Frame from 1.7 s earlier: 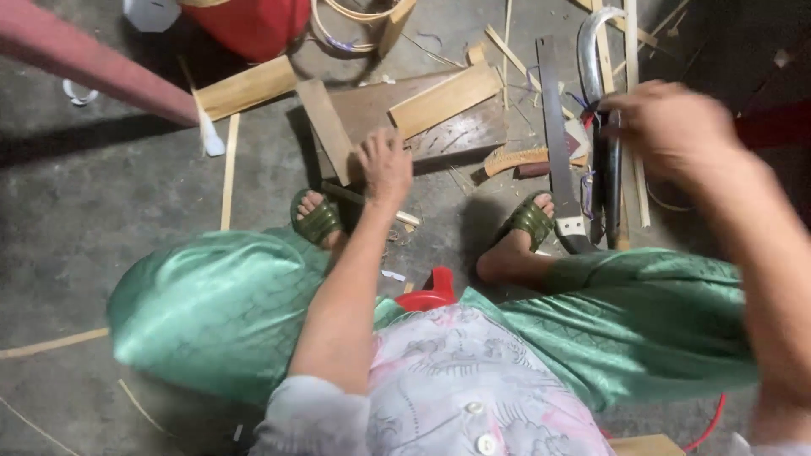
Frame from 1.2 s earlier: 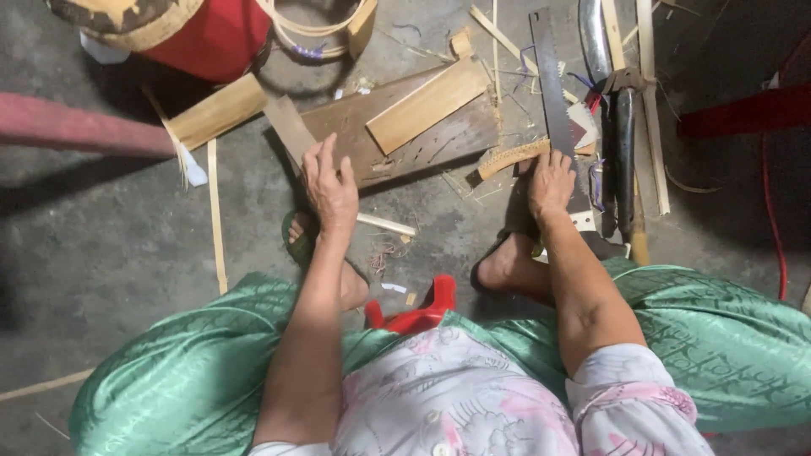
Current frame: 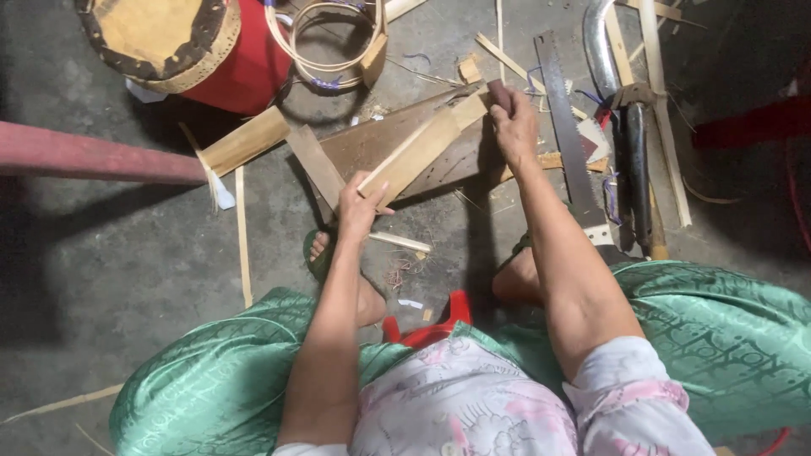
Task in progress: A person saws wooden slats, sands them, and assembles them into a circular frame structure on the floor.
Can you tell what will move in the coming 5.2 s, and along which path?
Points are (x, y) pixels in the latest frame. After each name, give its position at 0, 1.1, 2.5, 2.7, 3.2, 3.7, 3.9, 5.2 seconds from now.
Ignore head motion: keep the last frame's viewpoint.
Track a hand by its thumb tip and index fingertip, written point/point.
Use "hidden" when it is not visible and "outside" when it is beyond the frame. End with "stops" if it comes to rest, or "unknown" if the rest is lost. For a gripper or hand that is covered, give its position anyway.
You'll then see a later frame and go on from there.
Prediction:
light wooden slat: (409, 156) (455, 145) (460, 139) (445, 151) (461, 140) (445, 152) (445, 152) (452, 144)
narrow pale wooden slat: (466, 113) (396, 172) (387, 143) stops
folded sandpaper: (499, 95) (514, 120) (435, 145) (484, 102) (425, 169) (463, 126) (471, 125) (472, 138)
left hand: (390, 186)/(382, 176) (429, 163)/(422, 163) (429, 195)/(411, 161) stops
right hand: (497, 106)/(506, 88) (513, 132)/(527, 109) (432, 168)/(437, 165) (460, 133)/(461, 132) (438, 161)/(441, 159) (460, 147)/(462, 132) (468, 150)/(471, 142) (452, 149)/(454, 154)

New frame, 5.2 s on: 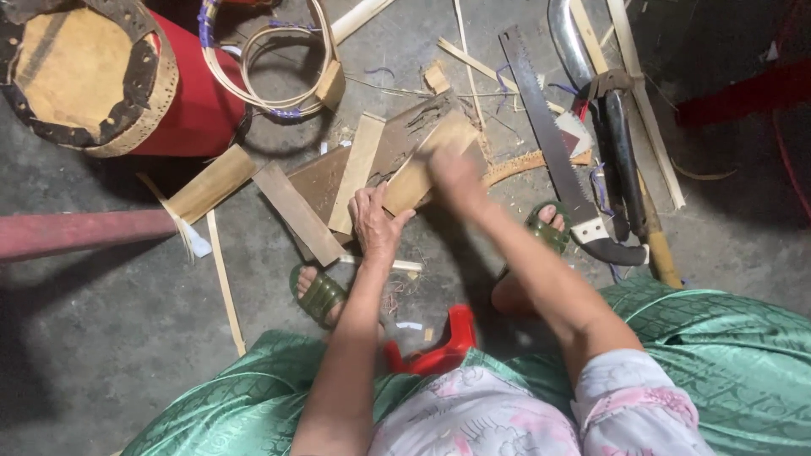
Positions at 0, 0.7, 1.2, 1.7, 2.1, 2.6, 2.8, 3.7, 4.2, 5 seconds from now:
light wooden slat: (426, 162) (429, 155) (428, 159) (421, 164) (418, 167) (435, 142) (420, 164) (433, 151) (431, 153) (444, 150)
folded sandpaper: (444, 158) (553, 79) (477, 131) (451, 128) (434, 133) (408, 168) (442, 127) (409, 186) (415, 167) (429, 169)
left hand: (411, 216)/(385, 186) (406, 212)/(390, 184) (389, 190)/(391, 182) (395, 195)/(385, 180) (390, 198)/(384, 184) (390, 190)/(383, 177) (391, 192)/(384, 181) (390, 194)/(383, 182) (389, 195)/(385, 185) (431, 213)/(401, 181)
right hand: (426, 168)/(430, 173) (551, 86)/(551, 92) (471, 137)/(483, 128) (443, 142)/(444, 146) (428, 143)/(433, 146) (414, 166)/(418, 162) (433, 140)/(439, 137) (426, 170)/(424, 171) (423, 175)/(419, 171) (442, 173)/(429, 161)

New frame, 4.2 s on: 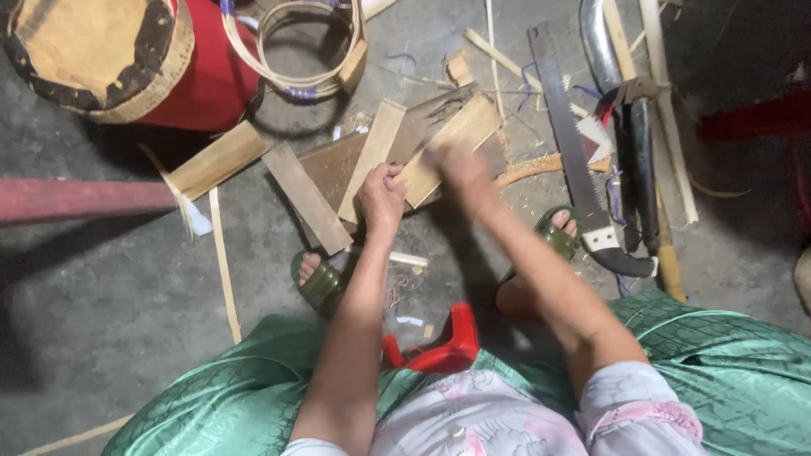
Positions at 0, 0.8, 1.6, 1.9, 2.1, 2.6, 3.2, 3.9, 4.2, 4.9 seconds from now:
light wooden slat: (450, 143) (465, 141) (460, 141) (453, 165) (375, 170) (366, 171) stops
grey-brown wooden slat: (307, 198) (307, 198) (307, 198) (307, 198) (307, 198) (303, 186) (294, 178) (457, 150) (439, 169) (437, 171)
folded sandpaper: (433, 156) (448, 159) (507, 108) (547, 99) (520, 123) (474, 153) (473, 151) (504, 115) (471, 130) (472, 135)
left hand: (402, 183)/(400, 172) (445, 205)/(418, 169) (444, 205)/(419, 171) (436, 223)/(406, 192) (396, 220)/(356, 199) (363, 205)/(320, 197) (313, 207)/(295, 209) (442, 157)/(439, 149) (408, 195)/(398, 187) (409, 201)/(400, 198)
right hand: (440, 164)/(437, 160) (461, 165)/(449, 150) (511, 132)/(495, 120) (550, 107)/(542, 99) (525, 129)/(516, 124) (477, 173)/(470, 155) (477, 179)/(469, 154) (519, 145)/(514, 121) (474, 149)/(465, 130) (463, 165)/(451, 152)

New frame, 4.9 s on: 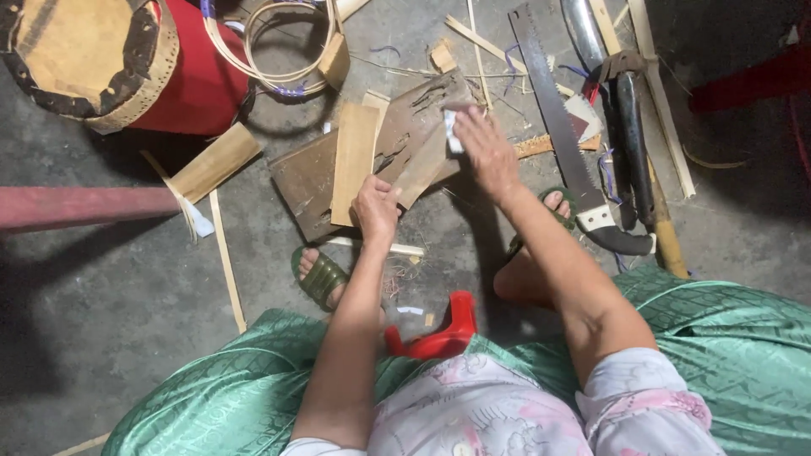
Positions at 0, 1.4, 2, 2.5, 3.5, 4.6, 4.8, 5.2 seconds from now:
grey-brown wooden slat: (426, 165) (437, 156) (434, 158) (455, 135) (432, 155) (455, 138) (449, 153) (449, 153)
folded sandpaper: (456, 127) (475, 118) (454, 132) (428, 178) (458, 132) (571, 120) (581, 137) (571, 145)
left hand: (400, 194)/(391, 192) (412, 184)/(409, 171) (414, 188)/(407, 174) (409, 180)/(402, 174) (409, 186)/(403, 173) (405, 182)/(397, 170) (385, 172)/(340, 149) (380, 175)/(336, 140)
right hand: (450, 157)/(437, 144) (484, 135)/(475, 117) (463, 153)/(451, 136) (446, 175)/(428, 160) (460, 152)/(449, 135) (563, 152)/(561, 115) (531, 136)/(532, 102) (363, 44)/(374, 29)

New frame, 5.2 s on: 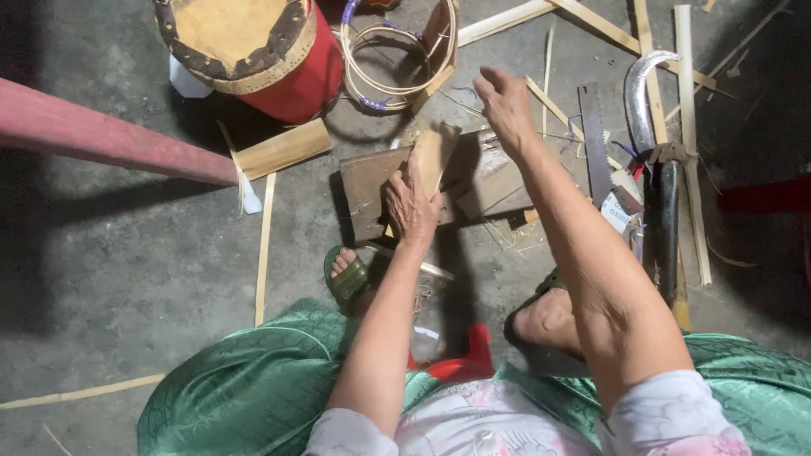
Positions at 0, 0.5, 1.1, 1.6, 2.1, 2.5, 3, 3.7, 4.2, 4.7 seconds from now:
light wooden slat: (426, 167) (378, 175) (374, 193) stops
grey-brown wooden slat: (492, 190) (492, 190) (492, 190) (492, 190) (504, 177) (514, 166) (562, 144) (537, 150) (504, 160) (527, 169)
round hoop frame with slats: (399, 53) (401, 52) (477, 61) (406, 131) (417, 150) (424, 162) (480, 191) (477, 178) (478, 173) (470, 184)
left hand: (436, 194)/(411, 153) (393, 196)/(360, 165) (427, 157)/(387, 142) (411, 170)/(404, 169) (399, 172)/(378, 169) (404, 189)/(390, 185) (461, 207)/(446, 201) (446, 201)/(428, 193) (443, 196)/(424, 187) (438, 198)/(417, 192)
right hand: (475, 77)/(479, 67) (435, 49)/(448, 45) (518, 109)/(523, 100) (476, 182)/(473, 169) (492, 207)/(493, 176) (506, 187)/(507, 168) (558, 162)/(566, 165) (544, 160)/(542, 156) (513, 161)/(510, 157) (536, 170)/(534, 168)

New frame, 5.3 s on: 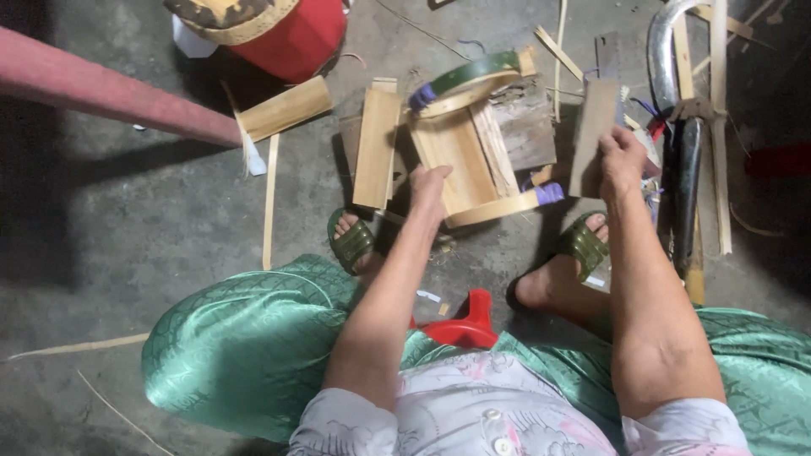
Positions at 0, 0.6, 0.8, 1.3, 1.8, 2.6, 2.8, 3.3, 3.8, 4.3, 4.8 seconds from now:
grey-brown wooden slat: (593, 137) (578, 126) (571, 121) stops
wide golden wooden slat: (285, 108) (285, 108) (285, 108) (297, 101) (296, 119) (491, 89) (575, 74) (615, 96) (554, 114) (535, 114) (529, 113)
round hoop frame with slats: (476, 144) (417, 130) (411, 125) (449, 52) (462, 59) (619, 130) (619, 130) (503, 103) (521, 108) (510, 112) (513, 108)
left hand: (451, 163)/(434, 161) (445, 150)/(428, 150) (421, 139)/(412, 137) (301, 112)/(273, 85) (300, 123)/(295, 114) (486, 83)/(472, 76) (556, 65)/(540, 63) (443, 113)/(414, 100) (445, 136)/(438, 117) (436, 136)/(427, 116) (437, 135)/(427, 117)
right hand: (593, 131)/(594, 125) (492, 124)/(491, 110) (485, 135)/(487, 132) (499, 124)/(502, 125) (489, 130)/(496, 132) (546, 102)/(546, 95) (583, 83)/(552, 76) (622, 100)/(623, 111) (563, 110)/(559, 119) (542, 111)/(536, 114) (535, 113)/(538, 124)

